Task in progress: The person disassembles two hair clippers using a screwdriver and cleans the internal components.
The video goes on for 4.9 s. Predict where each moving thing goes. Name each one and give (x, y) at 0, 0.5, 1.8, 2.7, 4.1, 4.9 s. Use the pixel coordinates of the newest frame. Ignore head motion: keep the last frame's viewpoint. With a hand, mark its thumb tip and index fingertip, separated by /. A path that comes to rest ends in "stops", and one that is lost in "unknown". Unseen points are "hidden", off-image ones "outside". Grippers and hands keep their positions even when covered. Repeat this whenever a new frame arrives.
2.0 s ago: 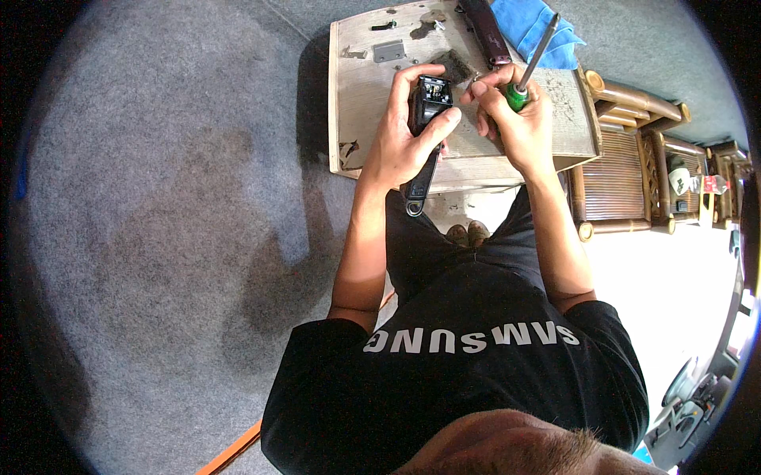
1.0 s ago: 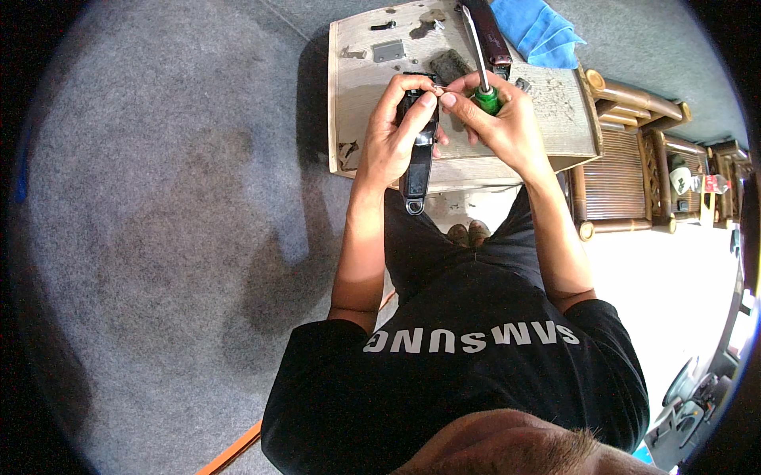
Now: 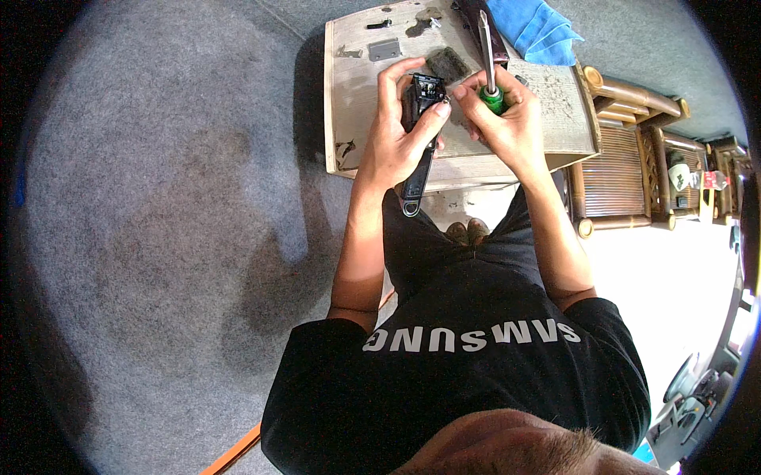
green-handled screwdriver: (491, 91) (479, 95) (474, 100) (473, 100) (474, 105) (471, 109)
left hand: (447, 106)/(429, 73) (446, 98)/(437, 86) (421, 99)/(438, 88) (435, 95)/(440, 89) (429, 91)/(439, 90) (430, 91)/(437, 89)
right hand: (455, 94)/(462, 97) (451, 100)/(466, 98) (444, 105)/(455, 92) (447, 106)/(454, 102) (443, 111)/(450, 108) (442, 113)/(450, 106)

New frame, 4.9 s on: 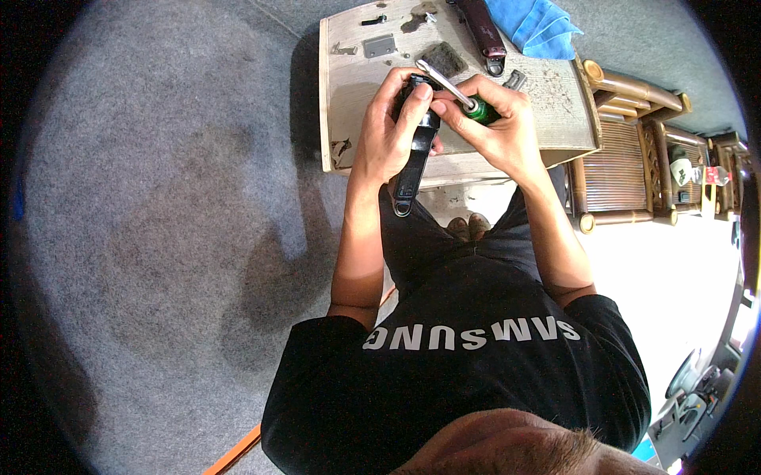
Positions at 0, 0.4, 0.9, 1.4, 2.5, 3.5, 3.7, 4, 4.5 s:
black hair clipper: (420, 146) (418, 146) (418, 148) (417, 150) (416, 154) (409, 138) stops
green-handled screwdriver: (468, 104) (473, 99) (477, 95) (475, 99) (470, 93) outside (442, 3) (438, 5) (444, 11)
left hand: (426, 87)/(434, 84) (427, 84)/(435, 87) (429, 85)/(437, 94) (427, 86)/(440, 94) (437, 111)/(436, 97) (398, 84)/(416, 80) stops
right hand: (439, 110)/(447, 102) (439, 104)/(448, 99) (441, 100)/(447, 97) (444, 104)/(449, 103) (438, 100)/(447, 93) outside (448, 8)/outside (442, 17)/(433, 1) (451, 18)/(447, 4)

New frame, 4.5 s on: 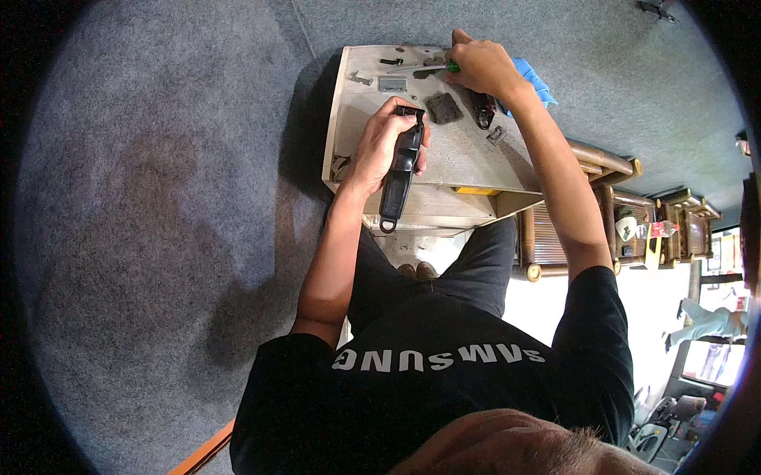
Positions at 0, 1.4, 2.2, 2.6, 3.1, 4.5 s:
green-handled screwdriver: (448, 68) (482, 96) (486, 118) (483, 124) (490, 125) (476, 134)
small white plastic clipper part: hidden (442, 88) (442, 111) (440, 115) (449, 113) (431, 121)
left hand: (410, 118)/(423, 120) (414, 120)/(424, 123) (415, 127)/(432, 117) (415, 127)/(432, 119) (421, 129)/(431, 121) (432, 130)/(432, 123)
right hand: (453, 74)/(452, 62) (443, 99)/(437, 83) (448, 114)/(448, 115) (445, 123)/(446, 123) (455, 120)/(456, 122) (436, 131)/(438, 121)

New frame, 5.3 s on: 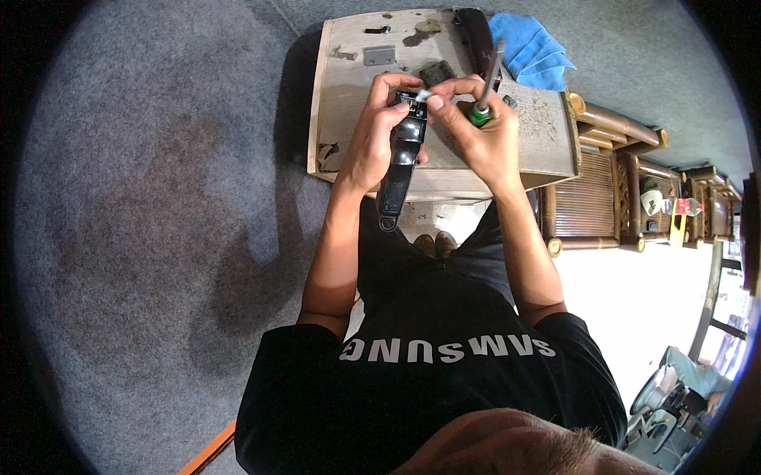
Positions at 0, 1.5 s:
green-handled screwdriver: (482, 107) (467, 120)

